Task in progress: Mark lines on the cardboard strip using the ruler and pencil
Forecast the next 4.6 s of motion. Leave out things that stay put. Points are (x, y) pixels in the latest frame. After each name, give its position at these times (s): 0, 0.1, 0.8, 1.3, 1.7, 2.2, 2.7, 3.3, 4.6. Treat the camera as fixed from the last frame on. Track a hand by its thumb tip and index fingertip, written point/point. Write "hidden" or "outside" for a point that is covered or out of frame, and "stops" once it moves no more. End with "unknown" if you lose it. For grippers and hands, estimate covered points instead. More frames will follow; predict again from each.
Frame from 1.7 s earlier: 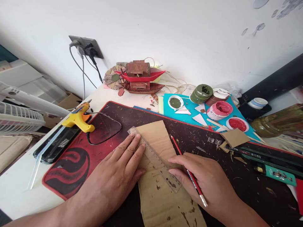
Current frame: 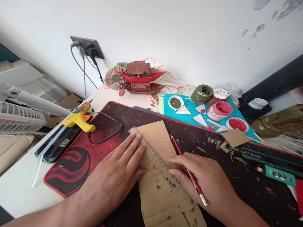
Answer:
clear plastic ruler: (155, 160) (155, 160) (154, 159) (155, 157) (155, 158) (153, 159) (155, 158) (154, 157) (152, 169)
red pencil: (189, 171) (189, 170) (195, 169) (188, 152) (155, 135) (153, 131) (153, 135) (165, 148) (189, 151)
left hand: (143, 167)/(146, 144) (143, 167)/(146, 144) (143, 165)/(147, 145) (146, 164)/(147, 144) (147, 165)/(147, 145) (148, 165)/(148, 144) (146, 165)/(147, 144) (144, 164)/(147, 144) (139, 165)/(147, 152)
right hand: (172, 169)/(168, 164) (172, 168)/(168, 164) (178, 163)/(172, 164) (179, 137)/(160, 148) (141, 126)/(139, 136) (140, 122)/(140, 133) (142, 127)/(140, 138) (153, 138)/(151, 152) (178, 139)/(169, 148)

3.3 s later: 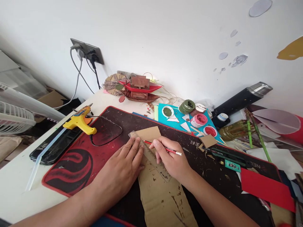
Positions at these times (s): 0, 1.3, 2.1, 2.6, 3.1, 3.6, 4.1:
clear plastic ruler: (150, 156) (149, 166) (141, 170) (143, 170) (144, 170) (142, 170) (149, 168)
red pencil: (162, 148) (178, 149) (180, 150) (173, 153) (172, 149) (175, 151) (177, 155)
left hand: (142, 162)/(144, 146) (138, 163)/(144, 152) (143, 161)/(144, 150) (144, 162)/(143, 146) (144, 162)/(143, 147) (143, 161)/(143, 145) (146, 159)/(146, 145)
right hand: (153, 139)/(150, 151) (171, 140)/(164, 148) (173, 141)/(164, 149) (167, 144)/(159, 153) (166, 139)/(158, 150) (170, 141)/(161, 151) (174, 144)/(163, 154)

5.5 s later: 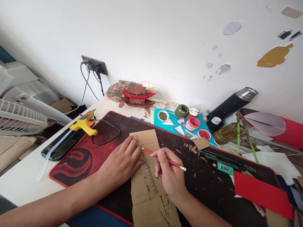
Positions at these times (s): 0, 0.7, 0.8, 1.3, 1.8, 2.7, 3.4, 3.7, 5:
clear plastic ruler: (145, 168) (131, 157) (131, 157) (131, 157) (133, 158) stops
left hand: (142, 158)/(141, 147) (136, 149)/(144, 138) (136, 149)/(144, 137) (135, 151)/(143, 136) (135, 152)/(143, 137) stops
right hand: (160, 148)/(152, 159) (161, 147)/(152, 157) (160, 147)/(152, 157) (157, 146)/(149, 157) (156, 146)/(148, 157) (156, 146)/(148, 156) stops

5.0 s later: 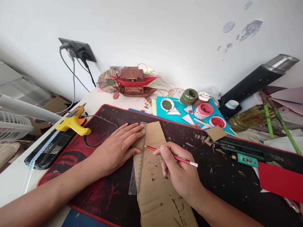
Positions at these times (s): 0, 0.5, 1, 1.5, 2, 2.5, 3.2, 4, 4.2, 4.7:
red pencil: (171, 156) (171, 156) (171, 156) (171, 156) (172, 154) (174, 145) (165, 134) (164, 136) (164, 137) (166, 144)
right hand: (161, 145)/(152, 157) (160, 144)/(152, 157) (160, 144)/(152, 157) (160, 144)/(153, 156) (163, 142)/(153, 155) (165, 135)/(158, 146) (158, 128)/(151, 134) (157, 129)/(150, 135) (157, 130)/(149, 137) (158, 134)/(150, 144)

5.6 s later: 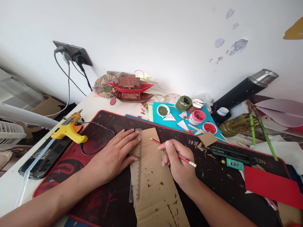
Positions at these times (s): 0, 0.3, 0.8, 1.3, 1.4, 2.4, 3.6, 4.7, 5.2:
clear plastic ruler: (136, 165) (145, 169) (147, 169) (156, 156) (156, 157) (158, 156) (158, 159) (159, 161) (159, 162)
red pencil: (173, 152) (179, 146) (180, 151) (182, 149) (183, 148) (180, 146) (179, 147) stops
left hand: (138, 157)/(143, 139) (138, 161)/(143, 146) (144, 162)/(147, 147) (152, 151)/(145, 147) (151, 153)/(145, 148) (147, 159)/(149, 143) (148, 161)/(150, 145) stops
right hand: (167, 141)/(158, 151) (174, 134)/(164, 143) (174, 141)/(163, 148) (178, 140)/(166, 146) (179, 139)/(166, 146) (174, 135)/(166, 144) (172, 136)/(165, 145) stops

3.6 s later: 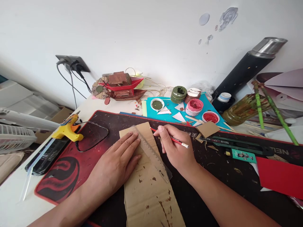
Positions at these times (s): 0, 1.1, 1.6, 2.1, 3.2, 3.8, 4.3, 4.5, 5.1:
red pencil: (169, 137) (168, 138) (168, 138) (168, 138) (167, 139) (167, 139) (167, 139) (166, 137) (152, 137)
right hand: (159, 126)/(155, 138) (158, 127)/(153, 138) (158, 127)/(154, 138) (157, 128)/(153, 139) (157, 128)/(154, 139) (157, 128)/(153, 139) (157, 127)/(153, 138) (156, 128)/(152, 137) (142, 130)/(140, 138)

